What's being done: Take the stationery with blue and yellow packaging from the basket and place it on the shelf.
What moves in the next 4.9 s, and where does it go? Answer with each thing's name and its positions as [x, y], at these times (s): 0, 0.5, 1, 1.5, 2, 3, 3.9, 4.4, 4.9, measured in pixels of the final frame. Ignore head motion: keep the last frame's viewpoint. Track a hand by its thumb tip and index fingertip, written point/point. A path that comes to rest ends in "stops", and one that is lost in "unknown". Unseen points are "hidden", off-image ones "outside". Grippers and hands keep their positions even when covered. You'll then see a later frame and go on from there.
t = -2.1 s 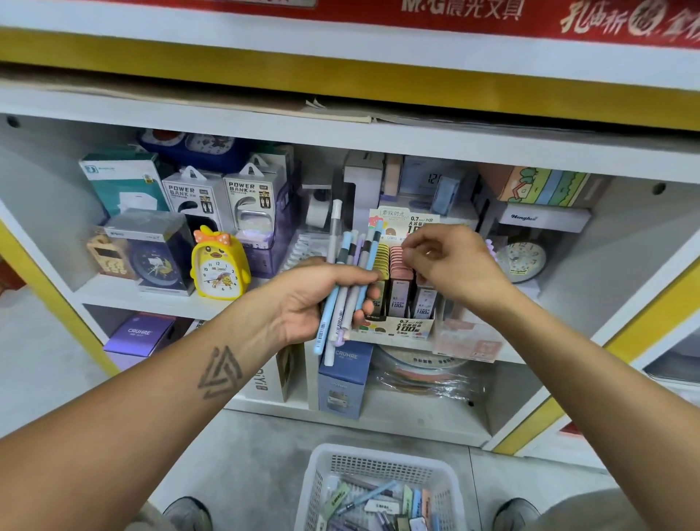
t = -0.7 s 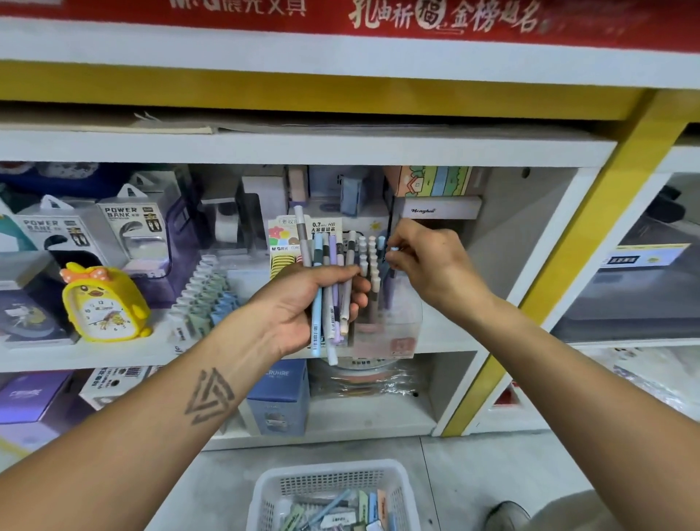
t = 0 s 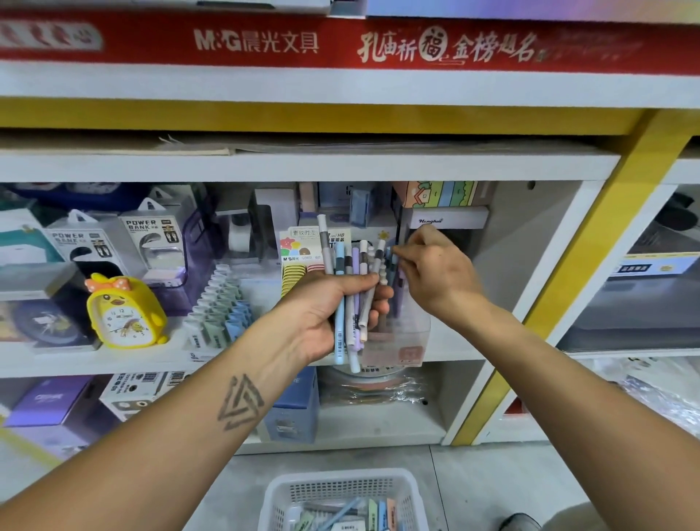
bunch of pastel pens: [350, 298] [342, 303] [312, 291] [311, 296] [318, 300] [319, 307] [325, 305] [337, 305] [341, 294]
beige pen: [370, 293] [369, 300] [392, 279] [379, 304] [378, 312] hidden hidden hidden hidden
pale pink pen: hidden hidden [328, 291] [326, 295] [338, 299] [388, 300] [383, 309] hidden hidden
purple pen: hidden hidden hidden hidden hidden hidden [344, 304] [361, 301] [395, 262]
left hand: [381, 285]/[385, 289] [379, 290]/[385, 297] [338, 277]/[341, 278] [336, 281]/[341, 285] [350, 282]/[356, 289] [340, 294]/[343, 294] [348, 294]/[358, 296] [369, 293]/[375, 291] [366, 275]/[373, 268]
right hand: [401, 256]/[398, 251] [390, 251]/[388, 252] [413, 239]/[418, 229] [374, 283]/[378, 276] [374, 289]/[370, 286] [392, 281]/[394, 270] [391, 296]/[398, 292] [371, 287]/[378, 293] [395, 265]/[390, 271]

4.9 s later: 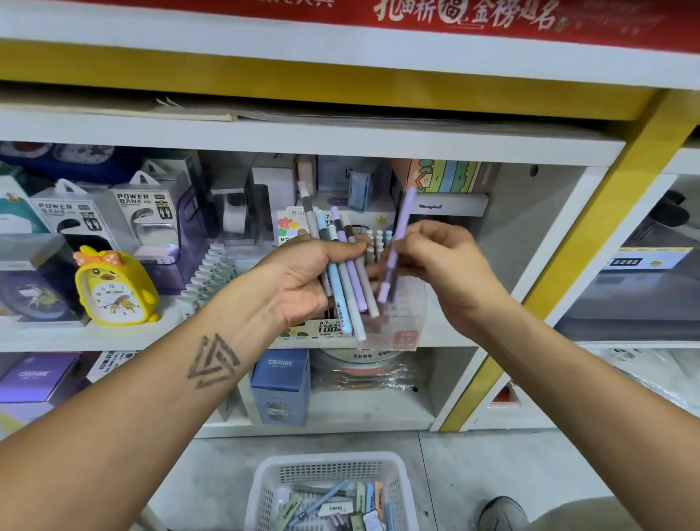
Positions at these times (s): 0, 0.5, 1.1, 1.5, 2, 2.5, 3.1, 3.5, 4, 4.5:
bunch of pastel pens: [341, 274] [335, 279] [338, 283] [338, 285] [343, 288] [350, 300] [325, 289] [333, 292] [337, 298] [317, 284]
purple pen: [397, 243] [403, 247] [408, 280] [406, 275] [399, 277] hidden hidden hidden hidden hidden
purple pen: [350, 261] [344, 273] [351, 274] [351, 276] [354, 283] [367, 293] [405, 271] [399, 286] hidden hidden
beige pen: hidden hidden hidden hidden [362, 298] [370, 315] [344, 297] [352, 297] [368, 302] [381, 273]
white pen: hidden hidden hidden hidden hidden hidden [331, 311] [338, 316] [347, 317] [330, 299]
left hand: [367, 256]/[374, 250] [361, 263]/[368, 261] [367, 271]/[373, 270] [369, 274]/[373, 272] [369, 283]/[382, 277] [382, 299]/[397, 298] [353, 288]/[363, 282] [358, 287]/[370, 281] [373, 291]/[391, 290] [331, 271]/[343, 273]
right hand: [397, 247]/[391, 253] [417, 255]/[419, 250] [411, 265]/[415, 272] [416, 263]/[409, 264] [406, 259]/[407, 244] [379, 240]/[376, 252] [414, 239]/[414, 233] [403, 268]/[404, 268] [386, 242]/[385, 236] [392, 241]/[392, 230]

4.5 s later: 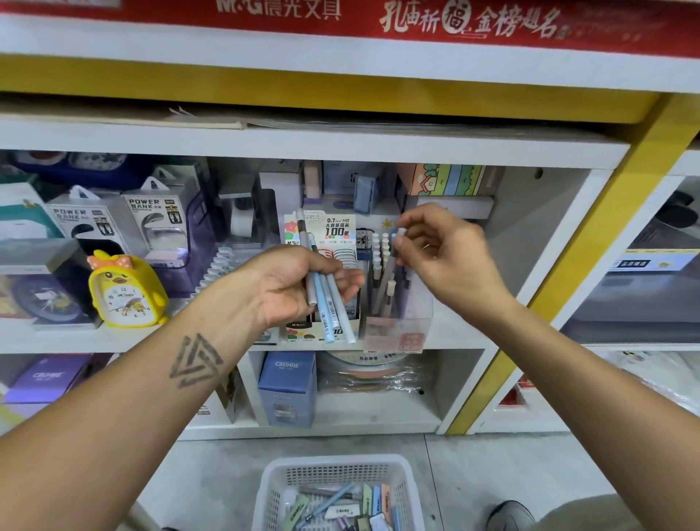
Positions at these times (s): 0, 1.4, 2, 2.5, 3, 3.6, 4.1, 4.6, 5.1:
bunch of pastel pens: [324, 287] [339, 293] [342, 293] [327, 293] [328, 297] [333, 294] [337, 279] [346, 290] [352, 294]
white pen: [337, 301] [358, 326] [407, 273] [389, 278] [382, 289] hidden hidden hidden hidden
light gray pen: hidden [348, 306] [351, 297] [334, 296] [337, 297] [347, 301] [436, 269] [423, 258] [414, 252]
gray pen: hidden [333, 266] [332, 273] [319, 274] [322, 275] [332, 272] [335, 260] [346, 268] [351, 272]
left hand: [337, 274]/[349, 275] [371, 290]/[383, 280] [355, 281]/[365, 275] [342, 278]/[351, 276] [346, 282]/[353, 277] [358, 280]/[366, 272] [356, 265]/[369, 260] [367, 270]/[378, 268] [370, 274]/[385, 270]
right hand: [397, 244]/[398, 233] [380, 260]/[381, 256] [423, 232]/[424, 231] [417, 228]/[419, 225] [384, 264]/[383, 258] [378, 274]/[376, 278] [447, 215]/[445, 206] [429, 247]/[434, 248] [423, 243]/[419, 240]

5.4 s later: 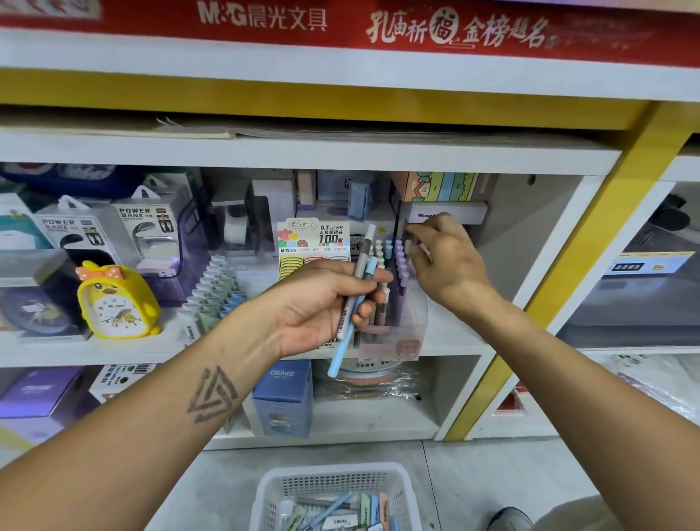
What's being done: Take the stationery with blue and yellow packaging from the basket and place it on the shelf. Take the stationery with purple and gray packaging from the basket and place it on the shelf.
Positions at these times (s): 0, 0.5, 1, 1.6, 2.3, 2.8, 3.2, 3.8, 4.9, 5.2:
gray pen: [357, 281] [428, 276] [412, 270] hidden hidden hidden hidden hidden hidden hidden
light blue pen: [352, 317] [339, 308] [350, 312] [359, 312] [392, 270] [391, 280] hidden hidden hidden hidden
gray pencil lead case: hidden hidden hidden hidden hidden hidden outside outside outside [366, 523]
left hand: [375, 292]/[393, 286] [351, 278]/[372, 281] [363, 290]/[374, 282] [375, 291]/[376, 272] [373, 293]/[383, 261] [372, 296]/[381, 262] [355, 294]/[366, 261] outside/[287, 514] outside outside
right hand: [408, 240]/[403, 227] [436, 219]/[440, 214] [418, 259]/[426, 259] [411, 246]/[404, 240] [403, 250]/[396, 242] [394, 260]/[393, 260] [399, 250]/[388, 239] [367, 519]/[361, 509] outside/[381, 520] outside

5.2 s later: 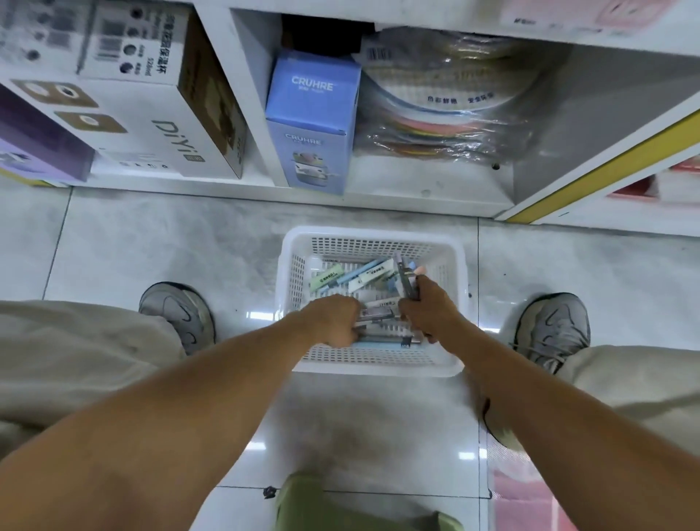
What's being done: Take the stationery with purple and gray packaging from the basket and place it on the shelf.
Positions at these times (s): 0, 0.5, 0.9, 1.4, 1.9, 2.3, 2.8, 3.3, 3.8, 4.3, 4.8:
bunch of purple and gray pens: [372, 315] [361, 297] [363, 302] [357, 288] [416, 222] hidden hidden hidden hidden hidden hidden
gray pencil lead case: [407, 287] [394, 319] [391, 313] [403, 301] [534, 196] hidden outside outside outside stops
yellow pencil lead case: hidden [387, 313] [376, 324] [376, 316] [416, 279] outside outside hidden hidden outside outside
left hand: [359, 332]/[356, 324] [384, 305]/[383, 302] [385, 292]/[384, 301] [389, 296]/[381, 288] [460, 258]/[440, 232] unknown
right hand: [407, 303]/[410, 294] [375, 321]/[370, 307] [378, 319]/[378, 314] [389, 296]/[385, 293] [540, 208]/[531, 200] unknown

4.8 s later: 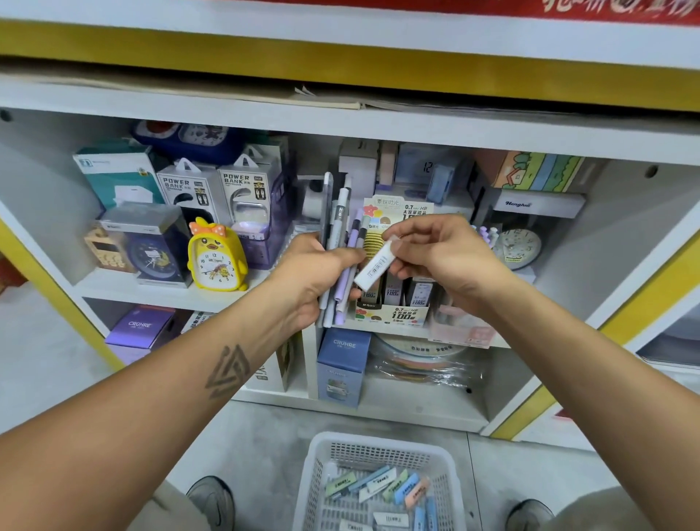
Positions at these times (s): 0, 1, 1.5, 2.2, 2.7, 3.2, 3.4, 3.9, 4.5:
bunch of purple and gray pens: [339, 254] [240, 254] [232, 247] [247, 253] [258, 258] [269, 264] [277, 262] [314, 259] [411, 268]
white eraser: [376, 264] [316, 274] [307, 215] [319, 278] [319, 290] [322, 289] [322, 289] hidden hidden
gray pen: hidden hidden hidden hidden hidden [284, 271] [295, 270] [416, 250] [511, 244]
left hand: [359, 254]/[357, 257] [267, 251]/[271, 254] [253, 245]/[259, 247] [272, 253]/[274, 256] [281, 260]/[284, 262] [297, 261]/[300, 267] [306, 258]/[313, 265] [343, 259]/[341, 266] [443, 270]/[439, 274]
right hand: [393, 248]/[386, 244] [339, 254]/[330, 244] [331, 208]/[328, 204] [341, 254]/[324, 255] [346, 265]/[335, 269] [319, 239]/[315, 242] [310, 232]/[313, 231] [423, 206]/[420, 196] [530, 230]/[528, 224]

